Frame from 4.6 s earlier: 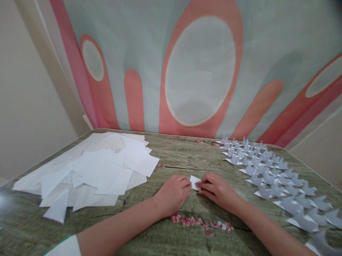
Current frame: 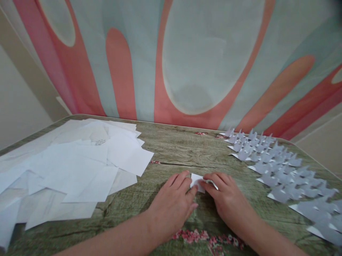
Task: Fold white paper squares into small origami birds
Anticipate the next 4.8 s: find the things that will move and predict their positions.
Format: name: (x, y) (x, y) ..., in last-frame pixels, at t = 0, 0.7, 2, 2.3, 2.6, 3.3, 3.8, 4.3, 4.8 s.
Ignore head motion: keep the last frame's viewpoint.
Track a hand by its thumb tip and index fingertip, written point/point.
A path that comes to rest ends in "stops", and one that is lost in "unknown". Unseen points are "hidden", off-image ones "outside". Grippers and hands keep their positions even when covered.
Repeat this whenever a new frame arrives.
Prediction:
small folded white paper: (197, 182) (197, 182) (193, 178) stops
left hand: (198, 205)/(198, 189) (197, 205)/(193, 189) (194, 203)/(196, 193) (198, 214)/(195, 189) (191, 197)/(197, 187) (181, 183)/(191, 175) (186, 184)/(193, 182) (191, 187)/(192, 183) (190, 186)/(192, 184)
right hand: (210, 189)/(200, 184) (210, 194)/(201, 184) (203, 186)/(195, 178) (203, 187)/(194, 178) (200, 193)/(193, 183) (198, 189)/(193, 184) (199, 185)/(193, 183) (202, 187)/(194, 185) (201, 180)/(197, 183)

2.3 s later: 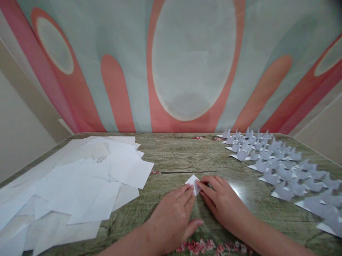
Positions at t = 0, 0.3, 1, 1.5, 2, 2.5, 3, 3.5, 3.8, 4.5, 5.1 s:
left hand: (203, 223)/(198, 196) (193, 205)/(199, 194) (183, 192)/(192, 182) (188, 192)/(195, 189) (193, 195)/(194, 190) (192, 194)/(194, 191) (192, 193)/(194, 192) (192, 191)/(193, 192) (193, 190)/(195, 192) (189, 188)/(196, 186) (190, 189)/(193, 188)
right hand: (205, 193)/(195, 185) (203, 200)/(195, 190) (200, 196)/(195, 190) (201, 191)/(195, 190) (203, 194)/(196, 192) (202, 186)/(199, 189) (201, 187)/(199, 189) (204, 185)/(201, 188) (199, 192)/(198, 192) (201, 187)/(200, 189) (202, 188)/(200, 188)

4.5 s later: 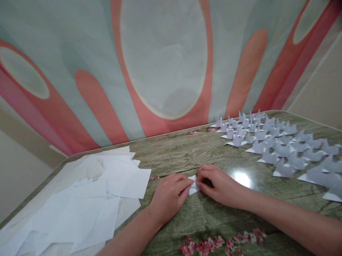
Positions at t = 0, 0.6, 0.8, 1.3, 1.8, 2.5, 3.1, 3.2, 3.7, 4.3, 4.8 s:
left hand: (189, 188)/(196, 184) (191, 189)/(194, 187) (191, 189)/(194, 186) (190, 189)/(194, 186) (190, 195)/(194, 182) (203, 216)/(198, 186) (199, 210)/(195, 186) (199, 211)/(195, 186) (195, 206)/(194, 189) (190, 188)/(187, 180) (191, 191)/(187, 183)
right hand: (201, 184)/(200, 187) (203, 185)/(200, 185) (208, 194)/(195, 189) (207, 197)/(198, 189) (206, 197)/(198, 191) (206, 198)/(199, 193) (212, 199)/(208, 198) (213, 199)/(207, 196) (207, 189)/(201, 191) (199, 190)/(191, 189) (199, 188)/(196, 187)

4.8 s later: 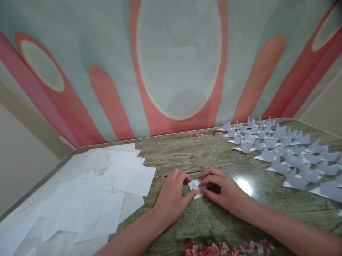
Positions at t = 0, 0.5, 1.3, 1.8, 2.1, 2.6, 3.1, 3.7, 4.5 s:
left hand: (196, 193)/(192, 184) (199, 193)/(198, 188) (196, 189)/(199, 188) (196, 194)/(199, 194) (197, 195)/(198, 196) (199, 191)/(198, 195) (197, 192)/(200, 190) (200, 197)/(199, 193) (200, 200)/(200, 192)
right hand: (204, 190)/(202, 189) (204, 190)/(204, 189) (206, 188)/(205, 192) (205, 190)/(206, 195) (206, 194)/(205, 197) (206, 189)/(207, 194) (207, 188)/(208, 192) stops

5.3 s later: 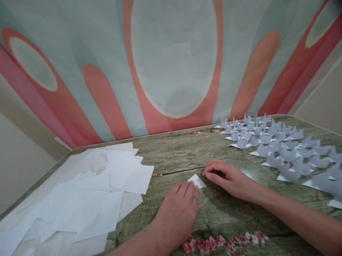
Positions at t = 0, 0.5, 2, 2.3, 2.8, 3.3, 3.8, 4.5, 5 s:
left hand: (200, 206)/(200, 188) (201, 206)/(199, 189) (195, 196)/(196, 185) (194, 193)/(195, 181) (194, 192)/(196, 189) (193, 192)/(196, 188) (197, 195)/(196, 190) (196, 194)/(195, 189) (199, 199)/(203, 196)
right hand: (208, 174)/(205, 179) (208, 194)/(203, 192) (205, 179)/(197, 183) (207, 188)/(200, 188) (205, 191)/(203, 193) (202, 188)/(202, 190) (201, 185)/(203, 190) (202, 185)/(202, 187) (201, 185)/(202, 187)

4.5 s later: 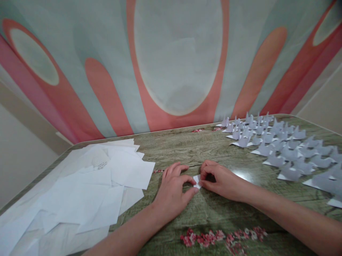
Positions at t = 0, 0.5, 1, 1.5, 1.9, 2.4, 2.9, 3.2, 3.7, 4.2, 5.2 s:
small folded white paper: (197, 182) (197, 180) (198, 180) (198, 180) (196, 181) (195, 188) (208, 199) (213, 203) (213, 201) (213, 199) (204, 188)
left hand: (196, 190)/(196, 185) (199, 195)/(204, 192) (203, 205)/(203, 190) (202, 206)/(202, 192) (203, 216)/(202, 190) (202, 213)/(203, 208) (209, 206)/(201, 192) (211, 209)/(203, 197) (213, 210)/(212, 221) (214, 211)/(213, 223) (202, 186)/(202, 190)
right hand: (203, 182)/(203, 184) (202, 182)/(202, 183) (202, 181)/(204, 178) (202, 173)/(207, 175) (200, 182)/(201, 175) (201, 183)/(200, 178) (215, 201)/(209, 197) (214, 209)/(209, 209) (214, 203)/(212, 205) (218, 200)/(210, 196) (210, 188)/(210, 193)

